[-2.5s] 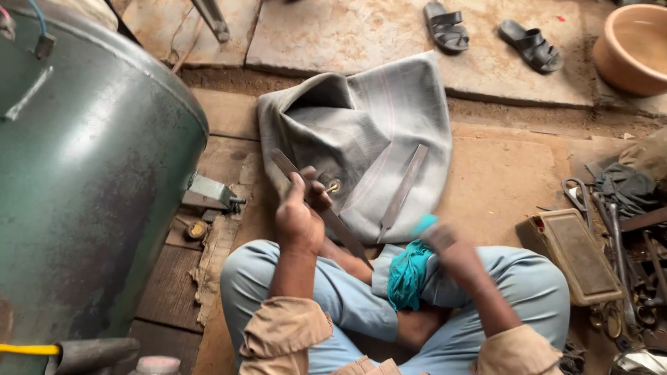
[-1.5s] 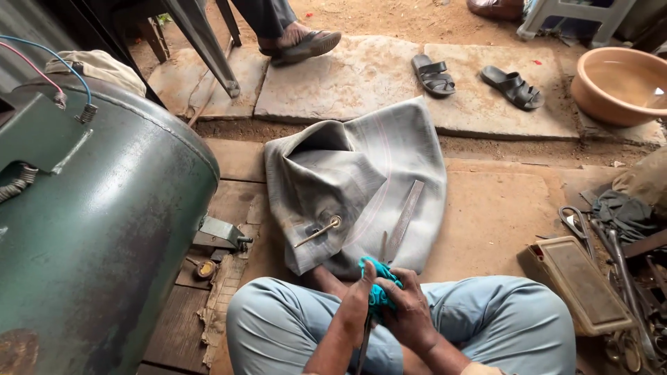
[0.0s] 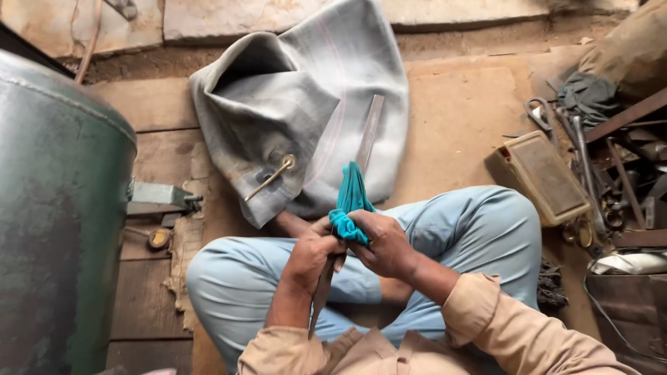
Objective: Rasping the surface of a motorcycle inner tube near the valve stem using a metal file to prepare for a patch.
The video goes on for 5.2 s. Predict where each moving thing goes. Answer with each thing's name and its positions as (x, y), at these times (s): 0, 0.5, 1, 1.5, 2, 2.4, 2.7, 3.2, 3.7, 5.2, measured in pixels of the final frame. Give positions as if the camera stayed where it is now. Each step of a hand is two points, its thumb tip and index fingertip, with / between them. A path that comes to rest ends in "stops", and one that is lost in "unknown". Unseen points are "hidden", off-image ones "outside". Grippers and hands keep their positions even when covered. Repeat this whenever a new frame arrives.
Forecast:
half-round metal rasp: (328, 271) (331, 242) (330, 233) (341, 210) (357, 185) (335, 184) (300, 183) (237, 182) (341, 193) (313, 190)
teal cloth rag: (350, 208) (409, 170) (341, 203) (353, 216) (344, 186) (355, 190) (443, 168) (411, 187) (402, 198) (402, 198)
grey inner tube with brass valve stem: (304, 115) (304, 115) (304, 115) (304, 115) (304, 115) (304, 115) (304, 115) (304, 115) (304, 115) (281, 114)
left hand: (344, 245)/(353, 225) (336, 245)/(354, 209) (333, 220)/(344, 204) (329, 181)/(342, 185) (306, 169)/(322, 177) (296, 172)/(311, 169) (234, 182)/(255, 177) (169, 194)/(192, 182) (223, 194)/(236, 188) (281, 185)/(276, 178)
right hand: (351, 229)/(351, 213) (403, 151)/(395, 147) (343, 219)/(343, 207) (353, 235)/(350, 212) (368, 195)/(364, 170) (360, 205)/(353, 175) (446, 176)/(442, 167) (410, 185)/(419, 157) (361, 229)/(364, 238) (334, 208)/(331, 222)

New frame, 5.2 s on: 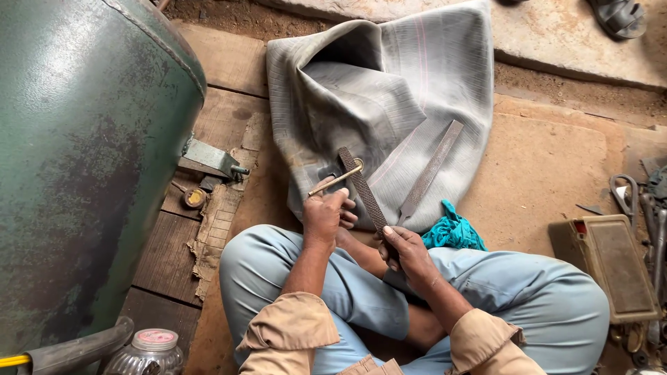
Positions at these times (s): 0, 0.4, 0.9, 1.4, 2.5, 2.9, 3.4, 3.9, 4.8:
half-round metal rasp: (368, 201) (366, 201) (371, 206) (364, 188) (360, 195) (334, 162) (347, 183) (372, 215) (358, 196)
grey inner tube with brass valve stem: (377, 120) (376, 121) (352, 113) (339, 113) (336, 113) (341, 119) (341, 117) (342, 117) (334, 116)
left hand: (342, 190)/(336, 177) (326, 173)/(334, 181) (323, 177)/(328, 181) (318, 169)/(330, 178) (301, 170)/(321, 180) (305, 171)/(322, 183) (308, 169)/(324, 188) (304, 170)/(321, 192) (290, 175)/(312, 177)
right hand: (387, 228)/(377, 240) (388, 232)/(383, 235) (394, 242)/(390, 227) (380, 218)/(380, 230) (379, 226)/(382, 239) (361, 193)/(365, 206) (364, 232)/(367, 219) (399, 247)/(394, 250) (383, 232)/(377, 234)

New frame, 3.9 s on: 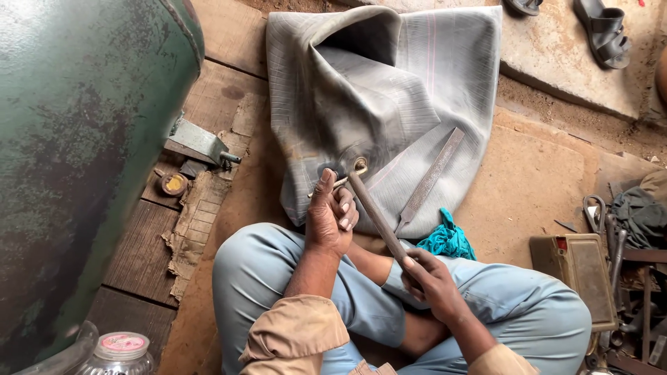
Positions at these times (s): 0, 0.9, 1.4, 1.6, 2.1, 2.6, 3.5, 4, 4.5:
half-round metal rasp: (379, 221) (366, 201) (366, 198) (332, 146) (353, 190) (370, 207) (335, 126) (336, 141) (347, 161)
grey inner tube with brass valve stem: (379, 120) (373, 118) (370, 105) (376, 107) (376, 115) stops
left hand: (322, 172)/(336, 197) (308, 177)/(328, 179) (314, 174)/(332, 178) (307, 176)/(334, 168) (318, 174)/(330, 199) (321, 176)/(337, 186) (323, 172)/(336, 182) (322, 169)/(330, 192) (326, 170)/(336, 190)
right hand: (407, 258)/(399, 259) (392, 241)/(383, 241) (392, 233)/(392, 247) (364, 198)/(365, 215) (381, 231)/(383, 247) (392, 240)/(390, 255) (365, 187)/(365, 209) (360, 195)/(355, 212) (368, 212)/(365, 231)

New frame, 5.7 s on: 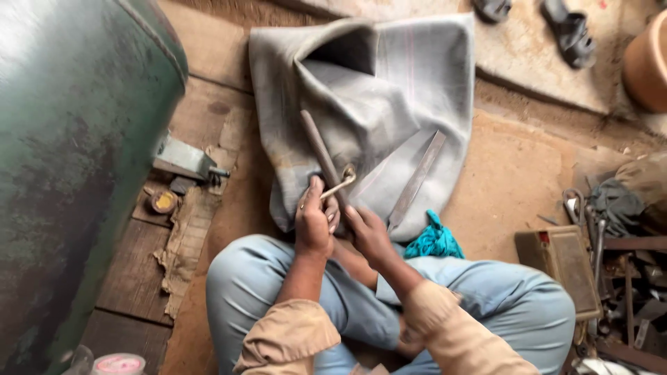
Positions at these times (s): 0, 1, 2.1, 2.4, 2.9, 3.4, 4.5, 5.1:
half-round metal rasp: (324, 159) (353, 213) (362, 217) (325, 147) (330, 171) (356, 194) (359, 200) (332, 164)
grey inner tube with brass valve stem: (361, 125) (360, 129) (364, 127) (369, 130) (365, 130) (364, 129) (389, 135) (378, 142)
left hand: (314, 179)/(328, 202) (312, 179)/(337, 193) (312, 181)/(335, 190) (311, 179)/(340, 192) (311, 179)/(331, 197) (342, 210)/(333, 205) (329, 187)/(332, 190) (336, 182)/(339, 194)
right hand: (352, 212)/(351, 228) (374, 248)/(374, 266) (379, 248)/(379, 267) (353, 198)/(352, 218) (358, 214)/(356, 231) (386, 221)/(387, 237) (390, 237)/(377, 218) (358, 218)/(355, 199)

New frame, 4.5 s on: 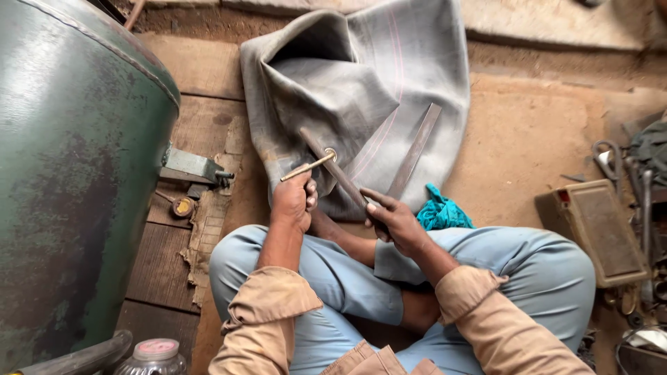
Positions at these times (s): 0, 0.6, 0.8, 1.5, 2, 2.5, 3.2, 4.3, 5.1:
half-round metal rasp: (339, 176) (310, 146) (312, 146) (350, 181) (356, 187) (348, 187) (354, 185) (353, 183) (338, 178)
grey inner tube with brass valve stem: (356, 109) (340, 118) (334, 114) (322, 110) (328, 118) (345, 114) (361, 114) (359, 108) (341, 108)
left hand: (308, 168)/(310, 170) (308, 161)/(314, 172) (304, 159)/(312, 173) (328, 169)/(320, 165) (333, 171)/(327, 171) (329, 178)/(330, 176) (332, 174)/(321, 165) (314, 163)/(310, 159) (309, 159)/(303, 152)
right hand: (370, 207)/(361, 192) (339, 194)/(338, 176) (345, 192)/(343, 178) (367, 219)/(367, 202) (378, 221)/(374, 225) (377, 221)/(373, 225) (380, 220)/(376, 221) (381, 221)/(378, 220) (358, 218)/(357, 201)

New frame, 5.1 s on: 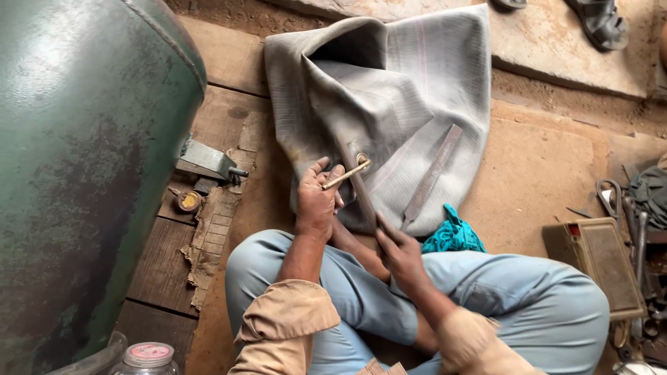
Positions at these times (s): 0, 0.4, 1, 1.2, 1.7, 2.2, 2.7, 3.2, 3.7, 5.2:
half-round metal rasp: (360, 190) (367, 196) (369, 193) (341, 171) (367, 207) (375, 220) (365, 190) (337, 165) (338, 135) (359, 199)
grey inner tube with brass valve stem: (377, 120) (368, 121) (367, 116) (362, 119) (363, 123) (361, 121) (359, 115) (348, 127) (354, 123) (361, 129)
left hand: (340, 168)/(329, 159) (337, 166)/(323, 157) (337, 167)/(320, 155) (338, 168)/(320, 154) (337, 169)/(323, 158) (335, 169)/(323, 161) (335, 168)/(320, 157) (327, 171)/(312, 162) (337, 167)/(317, 159) (336, 168)/(317, 159)
right hand: (378, 232)/(376, 215) (388, 243)/(385, 225) (391, 237)/(386, 221) (366, 222)/(364, 205) (383, 242)/(380, 227) (393, 253)/(391, 235) (388, 234)/(384, 216) (365, 212)/(360, 200) (364, 193)/(359, 183) (371, 226)/(367, 210)

